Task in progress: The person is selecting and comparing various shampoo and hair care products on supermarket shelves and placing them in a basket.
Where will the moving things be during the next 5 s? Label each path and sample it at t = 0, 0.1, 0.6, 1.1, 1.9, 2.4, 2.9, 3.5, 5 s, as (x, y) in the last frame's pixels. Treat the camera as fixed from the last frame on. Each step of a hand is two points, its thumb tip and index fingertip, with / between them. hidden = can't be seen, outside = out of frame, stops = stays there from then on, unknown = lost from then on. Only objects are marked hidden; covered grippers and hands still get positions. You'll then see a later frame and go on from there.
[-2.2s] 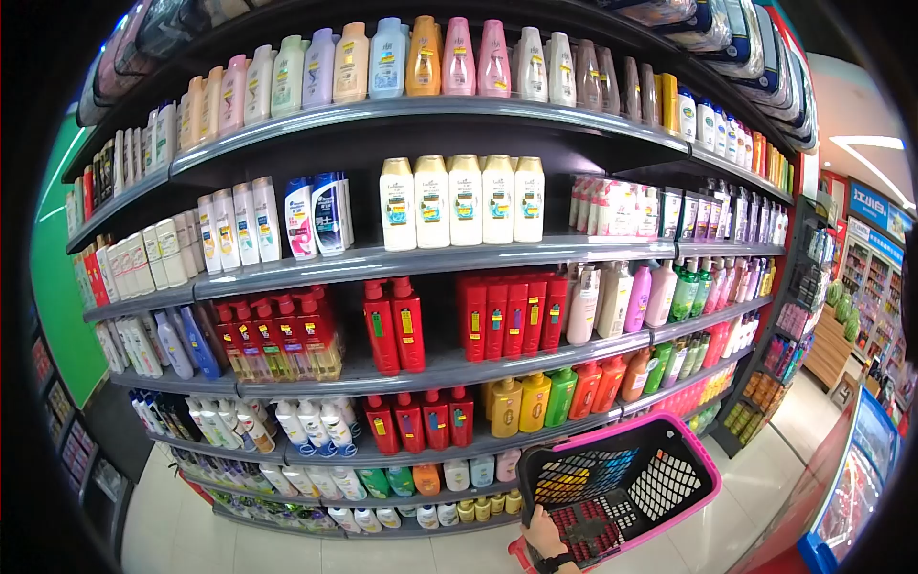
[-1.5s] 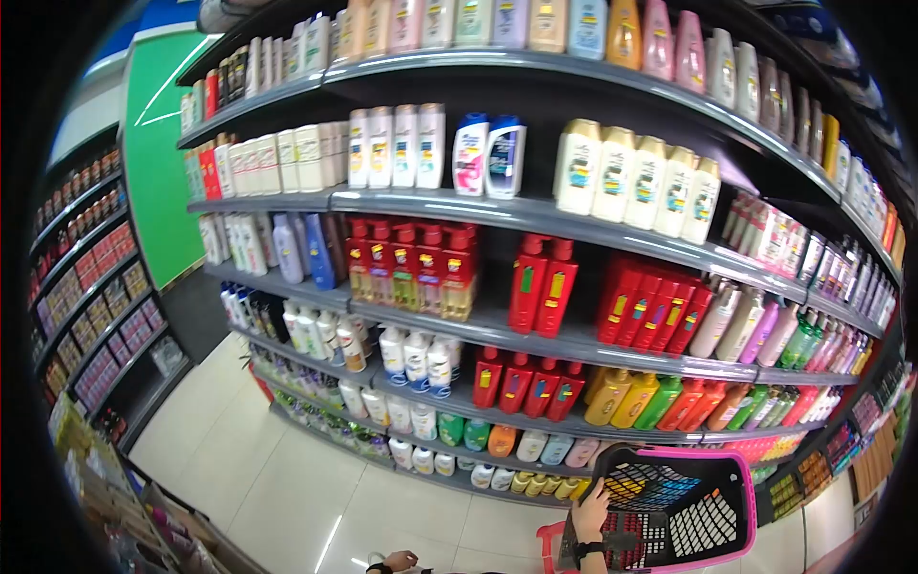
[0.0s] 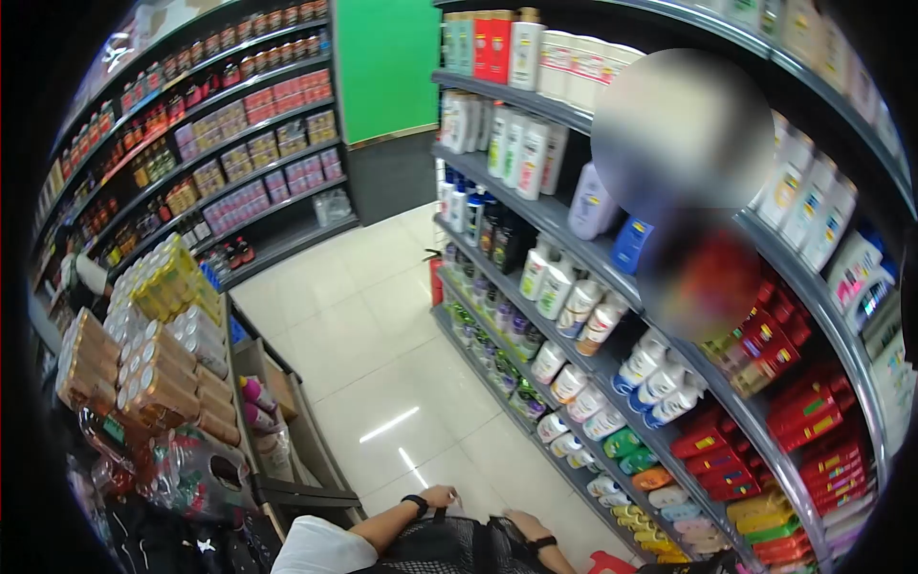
white and pink Head & Shoulders pump bottle: (446, 195) (446, 195) (446, 195) (446, 195) (456, 178) (453, 168) (441, 161) (450, 173) (434, 161)
white and blue Head & Shoulders pump bottle: (459, 207) (459, 207) (459, 207) (459, 207) (459, 207) (459, 207) (459, 207) (459, 207) (477, 199)
left hand: (452, 500)/(454, 496) (428, 482)/(430, 478) (406, 439)/(405, 439) (438, 276)/(437, 279) (462, 165)/(462, 162) (460, 160)/(458, 158) (446, 137)/(446, 138) (432, 140)/(450, 149) (423, 145)/(430, 141)
right hand: (503, 525)/(505, 515) (472, 498)/(471, 487) (501, 428)/(505, 424) (486, 299)/(490, 296) (444, 223)/(450, 227) (431, 210)/(438, 213) (428, 167)/(447, 164) (424, 149)/(436, 154) (453, 160)/(464, 152)

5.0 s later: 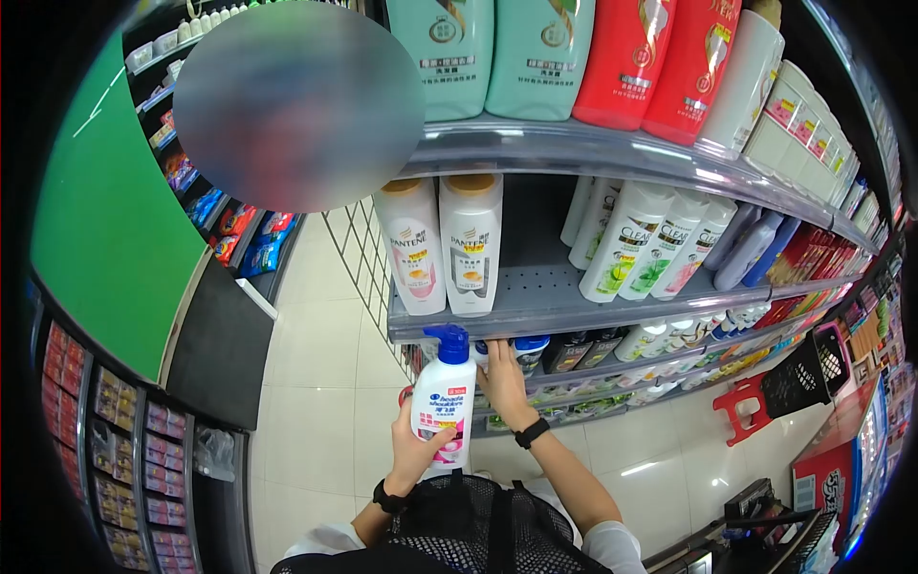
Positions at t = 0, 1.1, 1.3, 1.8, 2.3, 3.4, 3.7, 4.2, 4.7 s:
white and pink Head & Shoulders pump bottle: (443, 405) (444, 417) (440, 417) (519, 398) (698, 395) (826, 456) (841, 444) (851, 421) (861, 420)
white and blue Head & Shoulders pump bottle: (482, 354) (482, 389) (487, 392) (571, 483) (642, 485) (787, 509) (808, 494) (827, 466) (839, 459)
left hand: (455, 429)/(433, 399) (456, 441)/(434, 414) (453, 441)/(431, 412) (544, 414)/(531, 385) (726, 406)/(722, 387) (851, 430)/(846, 442) (863, 420)/(858, 431) (869, 401)/(866, 411) (877, 400)/(874, 410)
right hand: (481, 369)/(491, 337) (481, 399)/(480, 373) (486, 402)/(491, 377) (611, 449)/(605, 444) (697, 476)/(691, 468) (844, 475)/(840, 475) (860, 473)/(854, 462) (871, 446)/(866, 436) (879, 436)/(874, 430)

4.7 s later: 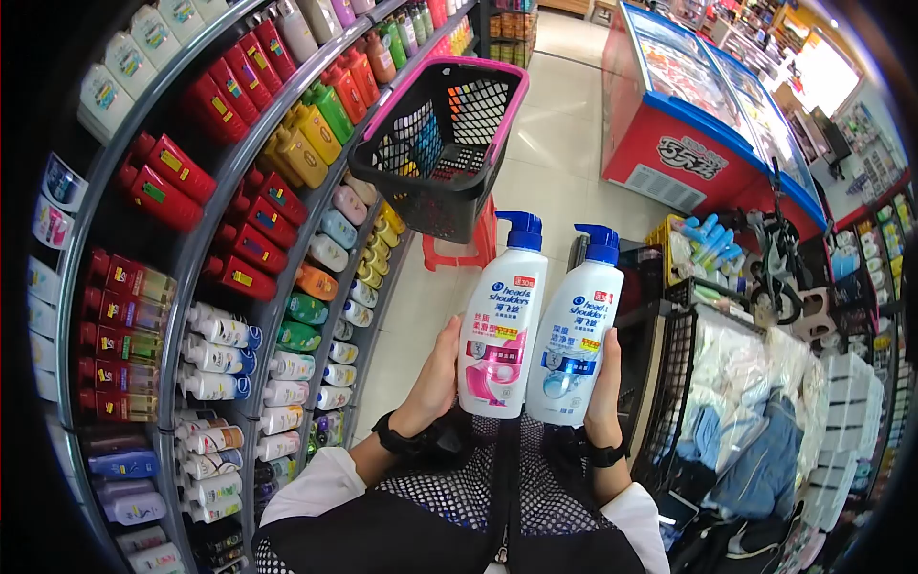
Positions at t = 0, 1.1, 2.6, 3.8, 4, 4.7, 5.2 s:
white and pink Head & Shoulders pump bottle: (502, 323) (519, 293) (538, 336) (530, 325) (528, 327) (533, 339) (522, 324)
white and blue Head & Shoulders pump bottle: (574, 334) (576, 280) (598, 308) (608, 286) (607, 289) (609, 304) (589, 296)
left hand: (450, 315)/(493, 312) (503, 302)/(507, 291) (490, 337)/(567, 305) (488, 319)/(553, 292) (481, 325)/(552, 293) (486, 337)/(558, 302) (478, 319)/(547, 292)
right hand: (614, 327)/(574, 321) (603, 259)/(569, 270) (620, 295)/(583, 264) (608, 312)/(616, 244) (609, 315)/(614, 246) (614, 325)/(612, 257) (601, 310)/(589, 257)

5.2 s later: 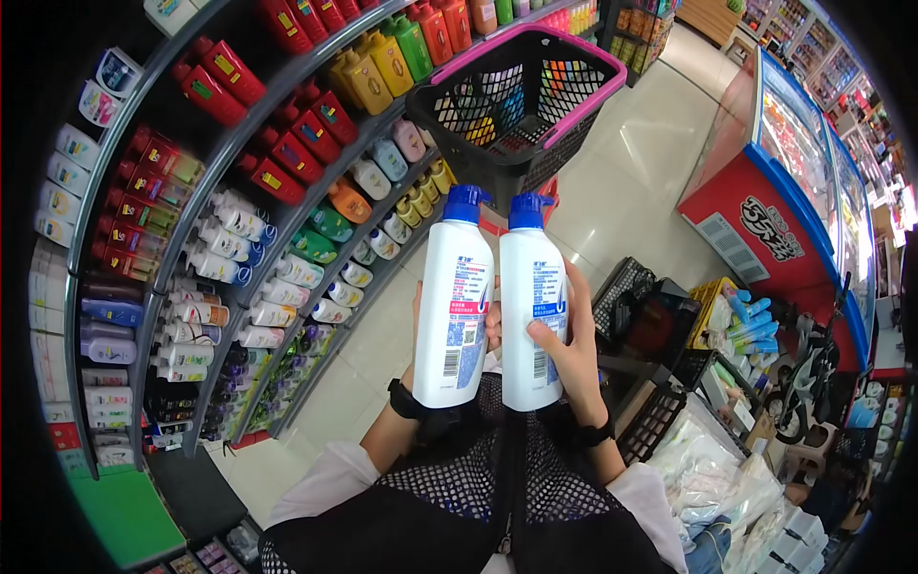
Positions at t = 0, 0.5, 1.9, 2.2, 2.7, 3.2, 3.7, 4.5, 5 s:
white and pink Head & Shoulders pump bottle: (453, 306) (490, 265) (448, 222) (511, 263) (564, 285) (539, 255) (549, 152) (520, 155) (495, 189)
white and blue Head & Shoulders pump bottle: (532, 310) (580, 290) (518, 73) (516, 124) (517, 150) (525, 157) hidden hidden hidden
left hand: (413, 282)/(495, 285) (463, 204)/(518, 216) (419, 117)/(429, 123) (480, 166)/(483, 171) (535, 197)/(534, 203) (533, 131)/(511, 164) (561, 64)/(510, 74) (527, 146)/(493, 149) (529, 151)/(499, 153)
right hand: (531, 331)/(559, 269) (632, 284)/(549, 263) (507, 60)/(497, 64) (514, 120)/(497, 112) (517, 151)/(503, 137) (539, 140)/(519, 137) (542, 43)/(488, 35) (513, 109)/(497, 103) (490, 162)/(476, 152)

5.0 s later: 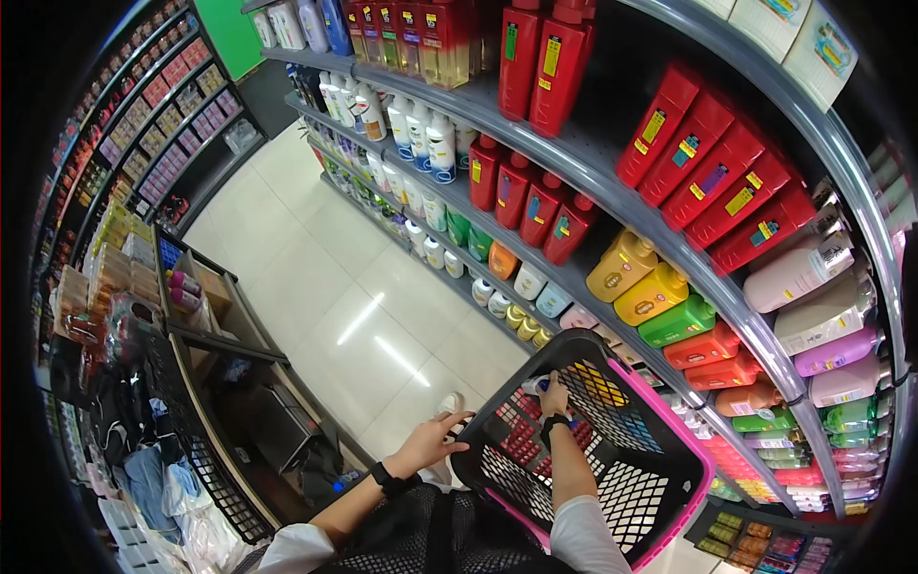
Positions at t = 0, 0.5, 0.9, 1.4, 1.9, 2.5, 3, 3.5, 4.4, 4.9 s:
left hand: (468, 447)/(471, 413) (465, 445)/(469, 410) (464, 451)/(467, 417) (463, 455)/(465, 421) (461, 468)/(464, 435) (457, 479)/(456, 456) (460, 476)/(457, 452) (456, 476)/(455, 452) (339, 420)/(343, 408) (282, 415)/(285, 412)
right hand: (537, 388)/(552, 371) (548, 426)/(568, 407) (547, 410)/(562, 402) (545, 416)/(567, 392) (528, 449)/(548, 421) (609, 453)/(614, 440) unknown

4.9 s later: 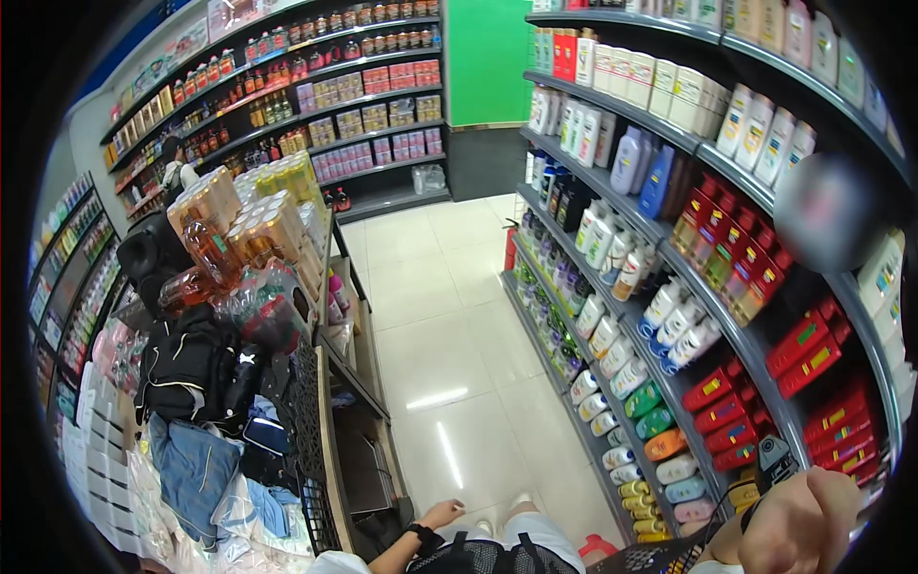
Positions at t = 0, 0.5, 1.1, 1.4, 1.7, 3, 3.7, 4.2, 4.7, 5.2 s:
left hand: (464, 509)/(460, 504) (466, 431)/(463, 430) (427, 331)/(426, 335) (411, 287)/(411, 293) (415, 258)/(415, 262) (554, 149)/(557, 141) (556, 149)/(560, 144) (554, 150)/(559, 147) (550, 147)/(555, 144) (545, 143)/(551, 143)
right hand: (790, 551)/(830, 531) (674, 210)/(680, 183) (534, 158)/(528, 148) (506, 199)/(507, 195) (502, 218)/(507, 216) (561, 150)/(568, 145) (567, 151)/(575, 148) (563, 149)/(571, 147) (557, 148)/(565, 145) (547, 146)/(553, 148)

